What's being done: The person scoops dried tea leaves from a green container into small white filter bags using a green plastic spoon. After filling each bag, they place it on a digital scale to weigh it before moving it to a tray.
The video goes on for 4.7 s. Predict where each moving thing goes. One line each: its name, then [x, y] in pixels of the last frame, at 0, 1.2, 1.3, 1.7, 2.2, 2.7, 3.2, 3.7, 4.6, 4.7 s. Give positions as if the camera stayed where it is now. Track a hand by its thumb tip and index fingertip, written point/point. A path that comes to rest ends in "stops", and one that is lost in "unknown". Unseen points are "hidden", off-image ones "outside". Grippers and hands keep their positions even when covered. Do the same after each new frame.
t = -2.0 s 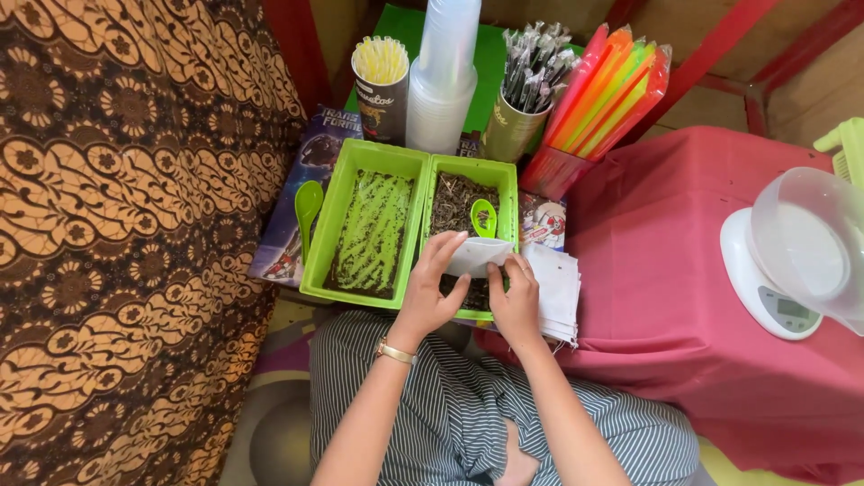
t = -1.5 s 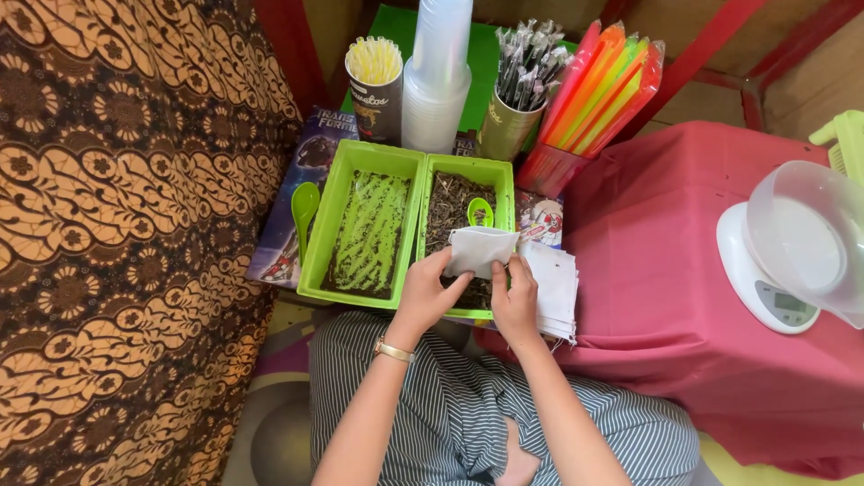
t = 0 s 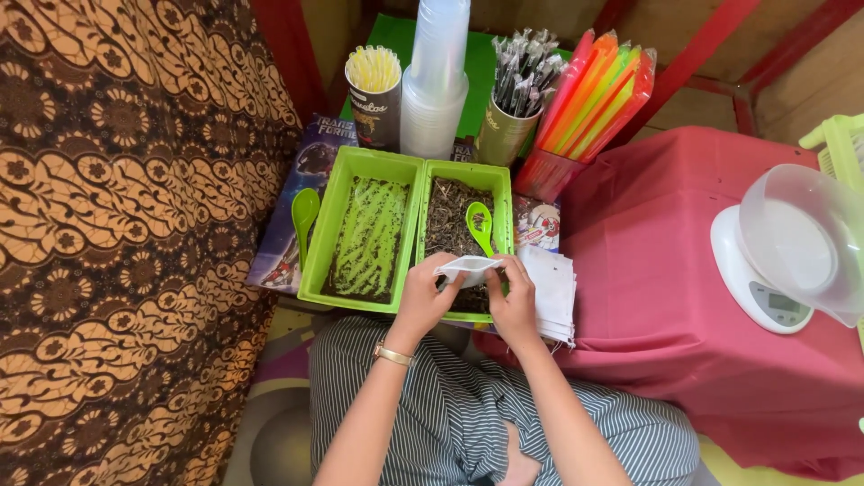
white filter bag: [470, 270] [513, 263] [563, 263] outside [800, 216] [809, 225] [805, 224] outside outside outside
left hand: [465, 271]/[465, 270] [501, 266]/[507, 261] [551, 270]/[551, 259] [829, 226]/[817, 221] [769, 202]/[780, 160] [781, 203]/[780, 195] [769, 202]/[771, 193] outside outside outside
right hand: [488, 265]/[484, 271] [532, 272]/[535, 272] [575, 273]/[580, 271] [863, 260]/outside [847, 250]/[854, 237] [843, 241]/[841, 236] [825, 231]/[823, 209] outside outside outside

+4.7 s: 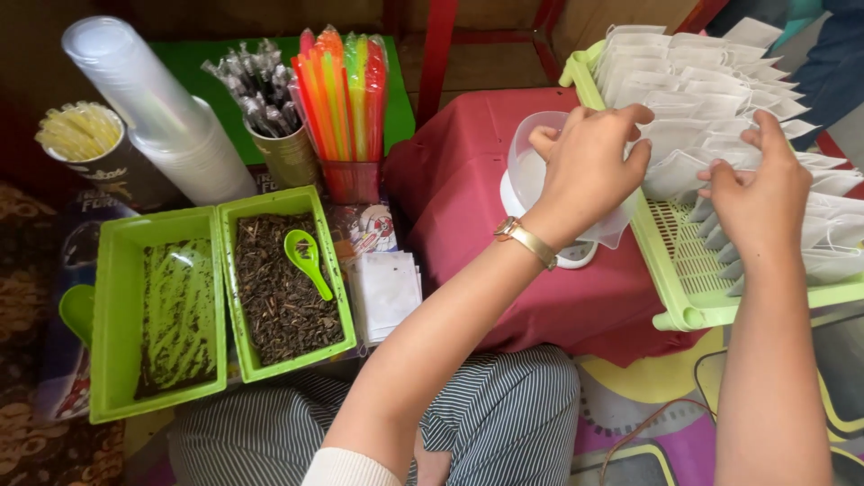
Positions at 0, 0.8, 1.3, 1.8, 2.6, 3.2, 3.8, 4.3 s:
white filter bag: [386, 290] [386, 290] [386, 290] [378, 286] [380, 292] [366, 296] [359, 293] [358, 289]
left hand: [642, 147]/[647, 123] [355, 264]/[359, 254] [370, 313]/[372, 299] [378, 326]/[380, 324] [374, 308]/[362, 304] [369, 312]/[360, 315] stops

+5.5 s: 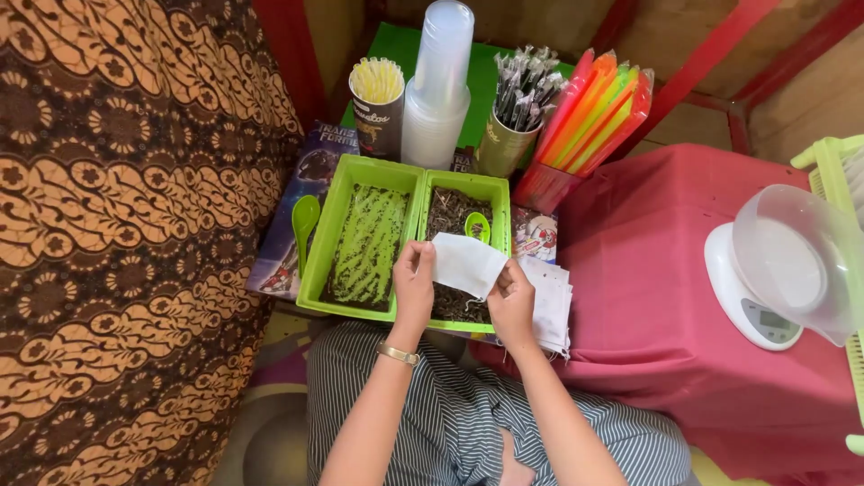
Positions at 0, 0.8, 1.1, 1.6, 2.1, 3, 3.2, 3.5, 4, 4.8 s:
white filter bag: [467, 265] [475, 263] [470, 262] [464, 274] [456, 275] [449, 265] [448, 264] [449, 264] [448, 265] [456, 265]
green plastic spoon: [478, 229] [478, 229] [478, 229] [478, 229] [478, 229] [492, 254] [495, 239] [500, 217] [493, 247] [520, 254]
left hand: [428, 241]/[435, 262] [469, 296]/[490, 233] [462, 288]/[478, 239] [452, 278]/[469, 256] [462, 275]/[462, 255] [451, 272]/[448, 240] [452, 271]/[447, 240] [452, 272]/[448, 240] [451, 275]/[447, 240] [461, 285]/[455, 242]
right hand: [481, 272]/[486, 256] [491, 275]/[488, 270] [488, 279]/[477, 290] [475, 284]/[468, 286] [518, 268]/[509, 266] [506, 257]/[510, 253] [506, 247]/[512, 240] [509, 230]/[505, 219] [501, 261]/[497, 252] [565, 261]/[554, 255]

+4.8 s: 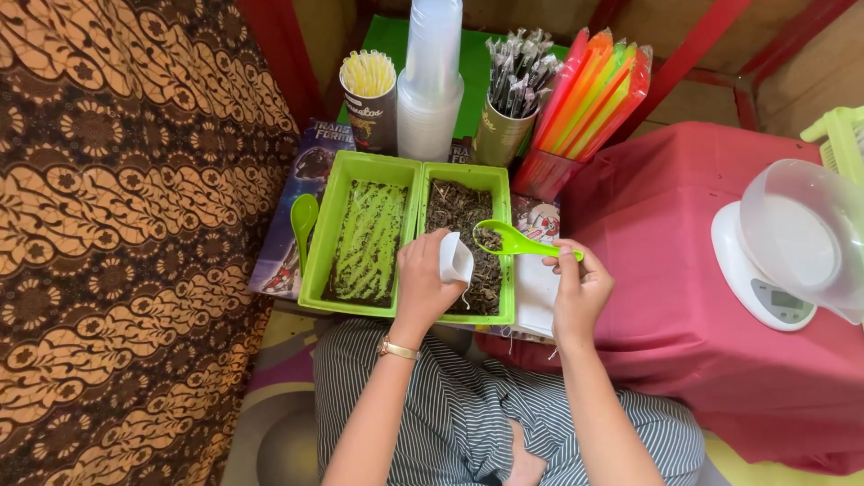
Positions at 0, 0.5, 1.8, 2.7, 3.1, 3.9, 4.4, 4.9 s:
white filter bag: [454, 258] [450, 256] [437, 258] [476, 250] [470, 260] [471, 249] [480, 259] [483, 260]
green plastic spoon: [517, 243] [491, 255] [477, 221] stops
left hand: [460, 277]/[451, 234] [465, 272]/[448, 229] [466, 265]/[452, 240] [465, 271]/[463, 264] [460, 264]/[463, 258] [467, 271]/[465, 243] [457, 271]/[471, 241] [463, 269]/[470, 252]
right hand: [563, 248]/[552, 242] [522, 270]/[513, 263] [454, 296]/[456, 270] [481, 266]/[487, 259] [485, 265]/[487, 257] [483, 260]/[485, 260] [491, 255]/[490, 277] [494, 256]/[489, 271]

